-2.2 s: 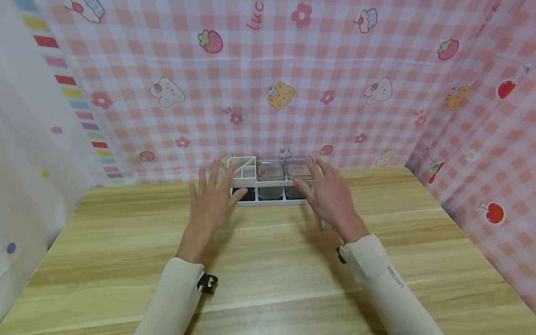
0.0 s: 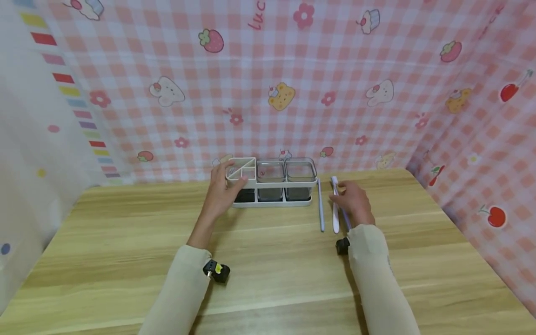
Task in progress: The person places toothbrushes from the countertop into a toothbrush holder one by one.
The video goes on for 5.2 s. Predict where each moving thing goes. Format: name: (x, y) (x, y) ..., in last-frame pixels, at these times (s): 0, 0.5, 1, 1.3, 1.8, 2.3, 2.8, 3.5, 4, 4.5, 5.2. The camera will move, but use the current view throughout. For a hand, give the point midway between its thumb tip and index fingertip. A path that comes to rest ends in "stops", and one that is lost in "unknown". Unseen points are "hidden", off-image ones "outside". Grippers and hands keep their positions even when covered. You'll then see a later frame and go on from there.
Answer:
purple toothbrush: (344, 208) (343, 201) (344, 189) (345, 179) (342, 167) (334, 156) (324, 146) (309, 141) (296, 142) (281, 142) (266, 150)
right hand: (330, 190) (334, 186) (339, 173) (342, 166) (340, 155) (332, 146) (325, 138) (312, 135) (298, 136) (283, 135) (267, 142)

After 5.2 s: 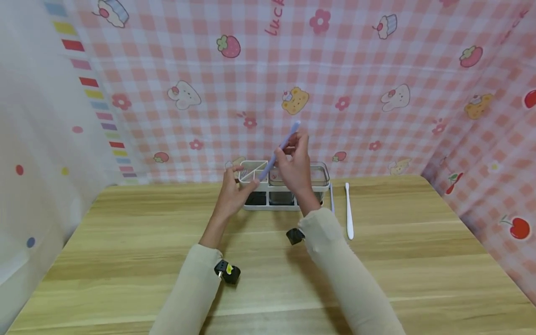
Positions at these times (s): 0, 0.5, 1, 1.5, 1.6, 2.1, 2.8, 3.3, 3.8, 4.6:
purple toothbrush: (279, 153) (274, 156) (272, 159) (270, 162) (269, 164) (267, 168) (267, 169) (269, 177) stops
right hand: (280, 145) (275, 149) (272, 152) (270, 156) (270, 157) (267, 162) (268, 165) (274, 167) (298, 165) (318, 165)

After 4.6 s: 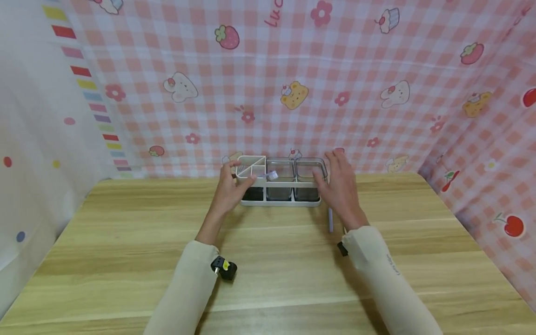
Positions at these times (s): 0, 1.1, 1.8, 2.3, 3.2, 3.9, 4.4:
white toothbrush: (346, 208) (346, 208) (346, 208) (342, 207) (347, 207) (349, 196) (348, 184)
right hand: (317, 161) (334, 166) (336, 177) (338, 185) (340, 186) (347, 174) (350, 162)

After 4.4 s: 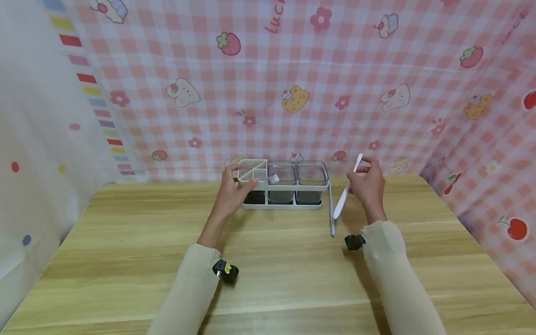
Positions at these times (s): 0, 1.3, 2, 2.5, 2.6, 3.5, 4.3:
white toothbrush: (348, 187) (329, 156) (318, 146) (309, 141) (308, 140) (284, 142) (275, 151)
right hand: (351, 165) (338, 137) (330, 129) (320, 124) (318, 123) (295, 125) (283, 134)

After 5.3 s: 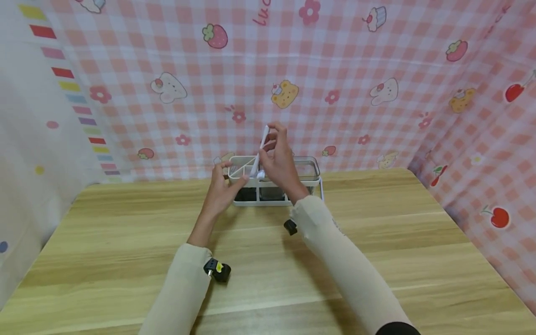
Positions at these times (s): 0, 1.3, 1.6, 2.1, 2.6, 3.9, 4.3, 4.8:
white toothbrush: (260, 154) (255, 166) stops
right hand: (262, 139) (259, 149) (258, 150) (258, 152) (260, 154) (291, 150) (301, 151) (314, 152)

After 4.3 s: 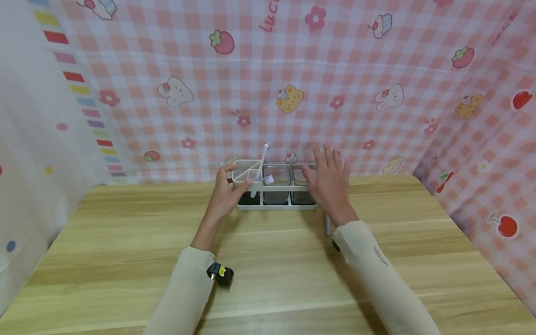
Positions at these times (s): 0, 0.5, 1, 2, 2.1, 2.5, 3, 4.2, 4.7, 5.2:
light blue toothbrush: (328, 222) (328, 222) (328, 222) (327, 210) (326, 210) (328, 210) (328, 208) (333, 189) (330, 178) (326, 171)
right hand: (305, 155) (318, 157) (322, 160) (320, 184) (319, 186) (322, 191) (323, 186) (329, 164) (331, 153) (332, 146)

